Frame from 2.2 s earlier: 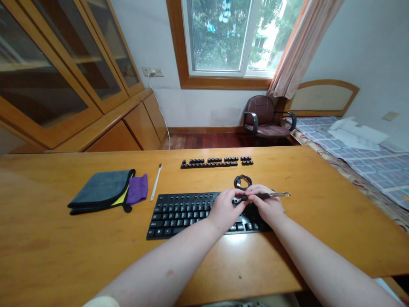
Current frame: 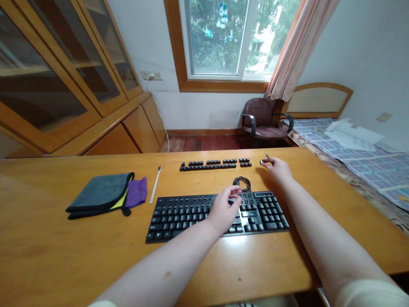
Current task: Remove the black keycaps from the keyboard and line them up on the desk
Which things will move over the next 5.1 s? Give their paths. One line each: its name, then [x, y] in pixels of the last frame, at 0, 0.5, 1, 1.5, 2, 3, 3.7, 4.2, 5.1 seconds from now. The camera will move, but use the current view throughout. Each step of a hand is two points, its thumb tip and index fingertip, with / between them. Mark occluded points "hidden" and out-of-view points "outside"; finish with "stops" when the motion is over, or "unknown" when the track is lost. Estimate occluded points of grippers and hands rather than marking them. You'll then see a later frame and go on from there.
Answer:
black-handled wire keycap puller: [270, 161] [263, 164] [263, 163] [262, 163] [262, 163] [278, 185] [268, 194] [271, 190] [271, 190]
left hand: [240, 199]/[241, 190] [240, 200]/[243, 194] [240, 199]/[243, 194] [240, 200]/[244, 195] [240, 200]/[244, 195] [242, 203]/[247, 198] [244, 204]/[248, 199] [249, 213]/[252, 205] [249, 214]/[251, 203]
right hand: [263, 164]/[263, 163] [259, 165]/[259, 163] [258, 165]/[258, 162] [258, 165]/[257, 162] [258, 165]/[257, 163] [269, 184]/[268, 194] [256, 196]/[262, 201] [260, 187]/[264, 197] [260, 186]/[263, 197]

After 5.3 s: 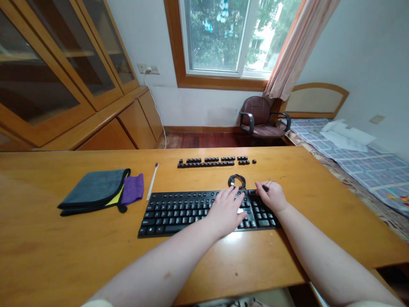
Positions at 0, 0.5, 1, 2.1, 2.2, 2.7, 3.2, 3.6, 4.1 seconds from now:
black-handled wire keycap puller: [265, 188] [271, 181] [256, 187] [254, 189] [253, 188] [252, 188] [252, 194] [254, 195] [249, 196]
black keycap: hidden [258, 192] [239, 193] [237, 193] [237, 193] [234, 192] stops
left hand: [247, 214]/[246, 195] [247, 213]/[245, 195] [242, 199]/[242, 192] [239, 197]/[240, 192] [239, 197]/[240, 192] [238, 194]/[240, 191] [234, 191]/[236, 187] [233, 192]/[233, 191] [232, 191]/[232, 190]
right hand: [255, 183]/[257, 194] [261, 177]/[260, 190] [244, 183]/[241, 190] [241, 189]/[240, 193] [240, 189]/[240, 193] [239, 190]/[239, 194] [241, 193]/[239, 196] [244, 193]/[242, 199] [238, 193]/[234, 187]

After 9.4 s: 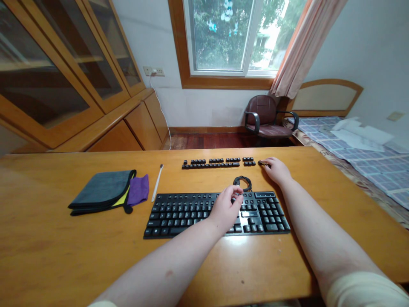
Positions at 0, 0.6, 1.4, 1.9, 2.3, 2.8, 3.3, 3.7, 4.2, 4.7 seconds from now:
black-handled wire keycap puller: [267, 165] [267, 164] [270, 163] [270, 162] [270, 163] [269, 162] [271, 161] [291, 191] [281, 187] [281, 188]
left hand: [241, 197]/[244, 193] [241, 197]/[244, 193] [241, 197]/[244, 193] [241, 197]/[244, 193] [241, 197]/[244, 193] [241, 197]/[244, 193] [241, 198]/[244, 194] [247, 205]/[250, 199] stops
right hand: [265, 165]/[261, 163] [265, 165]/[261, 162] [268, 164]/[266, 163] [268, 164]/[266, 163] [267, 164]/[266, 162] [266, 164]/[265, 162] [267, 161]/[267, 161] [282, 182]/[277, 192] [273, 184]/[270, 193] [272, 185]/[270, 195]

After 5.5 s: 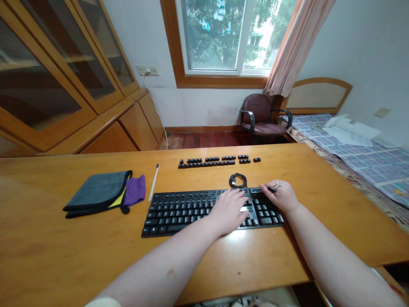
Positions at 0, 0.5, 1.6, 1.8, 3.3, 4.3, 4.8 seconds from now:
black-handled wire keycap puller: [272, 188] [281, 183] [251, 189] [252, 189] [267, 173] [267, 161] [266, 161]
black keycap: hidden [263, 191] [236, 193] [235, 192] [258, 170] [264, 160] [262, 160]
left hand: [249, 212]/[251, 199] [248, 208]/[247, 190] [238, 195]/[241, 192] [238, 195]/[240, 191] [233, 190]/[231, 178] [234, 192]/[236, 185] [235, 193]/[237, 185]
right hand: [260, 187]/[263, 193] [266, 177]/[262, 187] [241, 188]/[239, 194] [241, 188]/[239, 193] [259, 173]/[257, 170] [265, 160]/[264, 159] [264, 160]/[262, 158]

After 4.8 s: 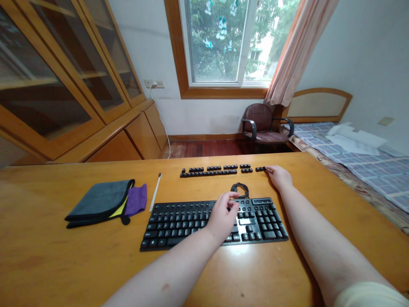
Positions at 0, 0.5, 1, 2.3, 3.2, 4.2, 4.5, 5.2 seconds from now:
black-handled wire keycap puller: [269, 171] [269, 169] [265, 171] [262, 171] [271, 170] [271, 171] [271, 171] [286, 165]
right hand: [267, 170]/[265, 167] [267, 170]/[264, 167] [266, 171]/[261, 169] [265, 173]/[258, 168] [270, 171]/[266, 168] [270, 172]/[265, 169] [269, 172]/[265, 169] [282, 164]/[276, 166]

